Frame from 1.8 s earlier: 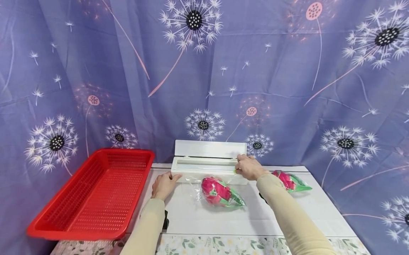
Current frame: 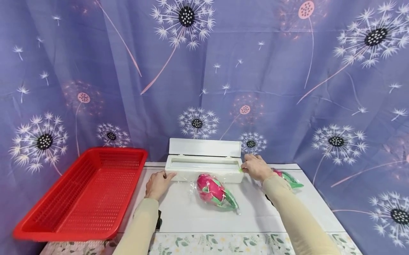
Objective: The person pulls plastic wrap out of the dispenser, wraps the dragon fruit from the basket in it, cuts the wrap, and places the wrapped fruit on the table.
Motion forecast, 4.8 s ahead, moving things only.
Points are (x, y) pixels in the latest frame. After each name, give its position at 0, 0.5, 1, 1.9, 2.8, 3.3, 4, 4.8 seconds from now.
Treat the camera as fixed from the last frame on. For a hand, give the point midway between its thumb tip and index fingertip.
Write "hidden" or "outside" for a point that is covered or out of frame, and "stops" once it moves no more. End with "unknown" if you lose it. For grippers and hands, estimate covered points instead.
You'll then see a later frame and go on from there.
sheet of clear plastic wrap: (204, 184) (205, 184) (206, 184) (208, 187) (212, 191) (211, 191) (210, 193) (209, 194)
left hand: (174, 177) (172, 176) (180, 177) (187, 175) (201, 186) (209, 197) (191, 181) (199, 181)
right hand: (245, 172) (247, 171) (237, 179) (230, 176) (226, 186) (221, 195) (217, 172) (201, 179)

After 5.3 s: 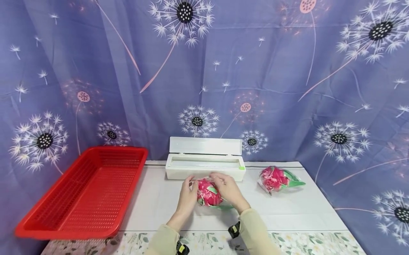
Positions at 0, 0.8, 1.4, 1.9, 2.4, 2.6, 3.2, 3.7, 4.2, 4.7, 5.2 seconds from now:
left hand: (198, 178) (210, 175) (207, 179) (206, 180) (204, 179) (203, 178) (200, 179) (198, 177) (193, 177) stops
right hand: (213, 176) (236, 188) (230, 192) (228, 195) (241, 194) (238, 195) (239, 195) (232, 201) (231, 198) (232, 193) (235, 191)

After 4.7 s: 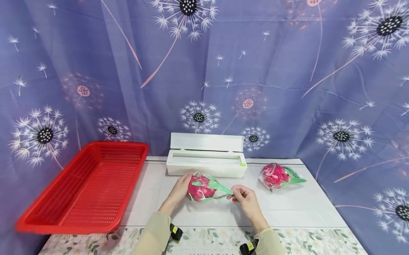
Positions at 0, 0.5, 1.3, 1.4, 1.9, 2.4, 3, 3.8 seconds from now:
pink dragon fruit with green tips: (204, 188) (204, 190) (208, 196) (208, 197) (208, 197) (207, 204) stops
sheet of clear plastic wrap: (206, 188) (206, 190) (210, 196) (209, 197) (208, 197) (207, 204) (206, 205) (210, 205)
left hand: (193, 173) (194, 175) (201, 181) (201, 182) (202, 183) (201, 196) (201, 193) (195, 193)
right hand: (234, 190) (236, 187) (235, 189) (227, 191) (220, 197) (218, 200) (205, 191) (233, 193)

